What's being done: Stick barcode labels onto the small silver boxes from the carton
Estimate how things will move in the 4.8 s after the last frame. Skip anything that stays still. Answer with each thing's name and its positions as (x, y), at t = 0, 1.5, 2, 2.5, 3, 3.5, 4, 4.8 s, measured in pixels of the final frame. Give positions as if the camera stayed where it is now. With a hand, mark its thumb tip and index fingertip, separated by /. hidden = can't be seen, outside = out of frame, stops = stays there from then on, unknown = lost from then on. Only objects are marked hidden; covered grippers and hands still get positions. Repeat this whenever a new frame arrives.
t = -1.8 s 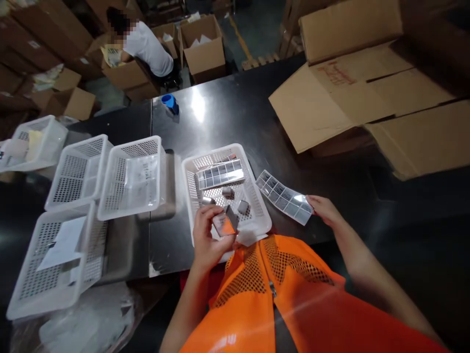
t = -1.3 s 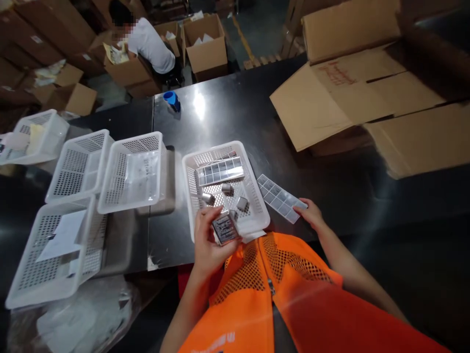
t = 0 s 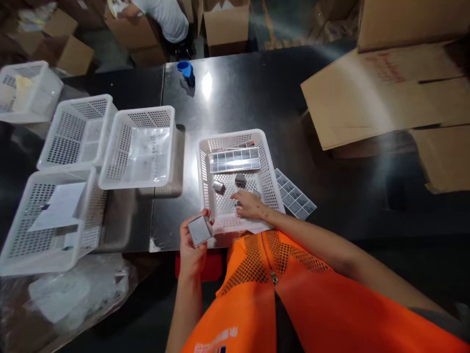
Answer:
barcode label sheet: (295, 195) (295, 195) (295, 195) (295, 195) (295, 195) (295, 195) (295, 195) (304, 189)
small silver box: (200, 229) (222, 231) (218, 243) (228, 255) (229, 245) (250, 243) (247, 236) (248, 235)
small silver box: (238, 203) (300, 235) (275, 224) (284, 227) (285, 228) (284, 215) (334, 200) (337, 198)
left hand: (203, 248)/(194, 221) (220, 248)/(223, 216) (220, 267)/(218, 225) (228, 279)/(223, 231) (225, 266)/(223, 223) (254, 266)/(239, 225) (249, 242)/(244, 220) (249, 242)/(248, 224)
right hand: (238, 209)/(232, 199) (253, 233)/(266, 205) (262, 225)/(261, 209) (268, 230)/(276, 208) (268, 233)/(272, 211) (283, 224)/(284, 204) (329, 201)/(339, 193) (312, 204)/(313, 202)

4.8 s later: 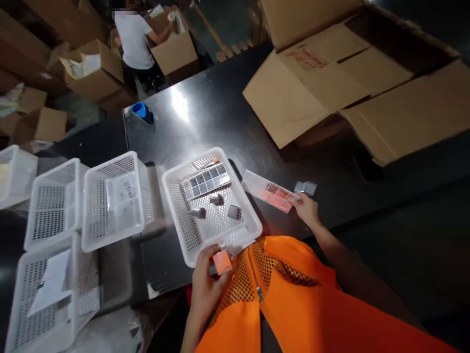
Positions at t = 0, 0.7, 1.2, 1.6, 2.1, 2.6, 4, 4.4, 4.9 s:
barcode label sheet: (271, 191) (261, 166) (237, 203) (224, 237) (245, 207) (264, 187) (271, 184) stops
small silver box: (222, 261) (204, 250) (207, 247) (198, 248) (200, 249) (198, 253) hidden hidden hidden
bunch of barcode label sheets: (206, 181) (206, 181) (206, 181) (206, 181) (206, 181) (206, 181) (200, 204) (205, 206) (207, 207)
left hand: (224, 267)/(219, 249) (207, 255)/(200, 241) (212, 250)/(203, 235) (195, 250)/(190, 240) (209, 255)/(197, 240) (203, 256)/(196, 244) (214, 240)/(216, 223) (199, 184)/(196, 173) (203, 183)/(202, 180)
right hand: (290, 199)/(291, 197) (292, 171)/(297, 166) (272, 198)/(271, 192) (255, 224)/(254, 218) (276, 200)/(278, 198) (280, 183)/(290, 175) (226, 193)/(223, 196) (224, 201)/(225, 205) (228, 201)/(226, 206)

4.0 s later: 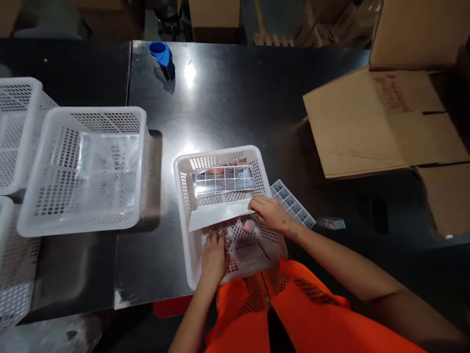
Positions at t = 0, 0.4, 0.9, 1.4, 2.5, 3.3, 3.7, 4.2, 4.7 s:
bunch of barcode label sheets: (221, 213) (229, 218) (230, 219) (230, 215) (236, 206) (242, 284) outside outside outside
left hand: (220, 255)/(223, 234) (222, 185)/(221, 170) (222, 183)/(220, 179) (223, 226)/(230, 217) (233, 193)/(232, 192) (267, 224)/(259, 211) (309, 290)/(269, 262) (330, 332)/(281, 293) (314, 322)/(275, 292)
right hand: (255, 208)/(250, 211) (252, 218)/(250, 222) (253, 218)/(250, 223) unknown

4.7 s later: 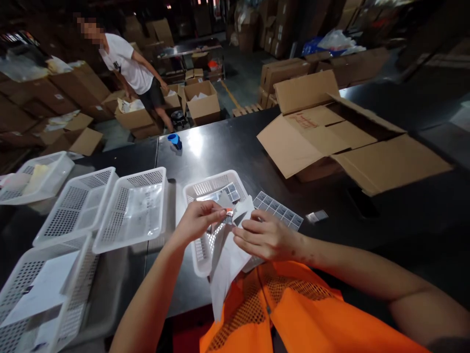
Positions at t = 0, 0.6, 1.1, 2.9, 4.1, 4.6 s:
bunch of barcode label sheets: (228, 257) (223, 250) (225, 242) (246, 243) (229, 250) (227, 261)
left hand: (230, 212)/(224, 218) (213, 200)/(207, 199) (216, 200)/(209, 193) (231, 229)/(242, 224) (229, 233)/(228, 245) (218, 221)/(215, 234)
right hand: (237, 238)/(238, 238) (240, 237)/(243, 239) (243, 228)/(249, 235) (244, 227)/(249, 235) (256, 221)/(252, 228) (260, 227)/(253, 236)

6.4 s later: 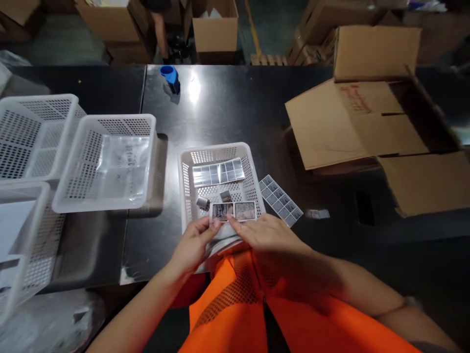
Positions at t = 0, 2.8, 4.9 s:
bunch of barcode label sheets: (228, 235) (239, 262) (176, 313)
left hand: (226, 221)/(225, 228) (248, 268)/(246, 269) (168, 302)/(159, 288)
right hand: (243, 234)/(227, 217) (254, 261)/(238, 262) (216, 269)/(206, 265)

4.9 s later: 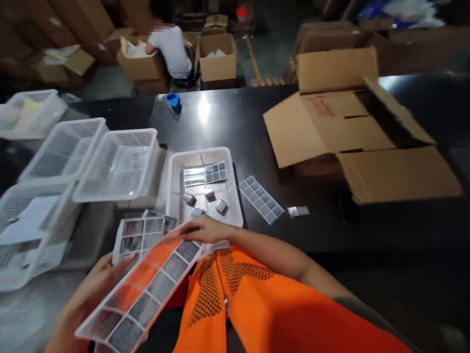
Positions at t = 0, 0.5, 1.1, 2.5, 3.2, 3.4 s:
small silver box: (198, 213) (198, 213) (198, 213) (198, 213) (194, 212) (187, 214)
bunch of barcode label sheets: (143, 279) (128, 270) (142, 231) (137, 232) stops
short piece of label sheet: hidden hidden (195, 239) (175, 264) (163, 261) (156, 253)
left hand: (134, 262)/(132, 258) (130, 257)/(132, 258) (135, 218)/(128, 211) (175, 233)/(173, 240) (159, 231)/(158, 241) (165, 222)/(163, 213)
right hand: (176, 239)/(171, 237) (162, 237)/(166, 223) (216, 241)/(213, 242) (196, 252)/(194, 244) (191, 216)/(192, 208) (186, 221)/(181, 205)

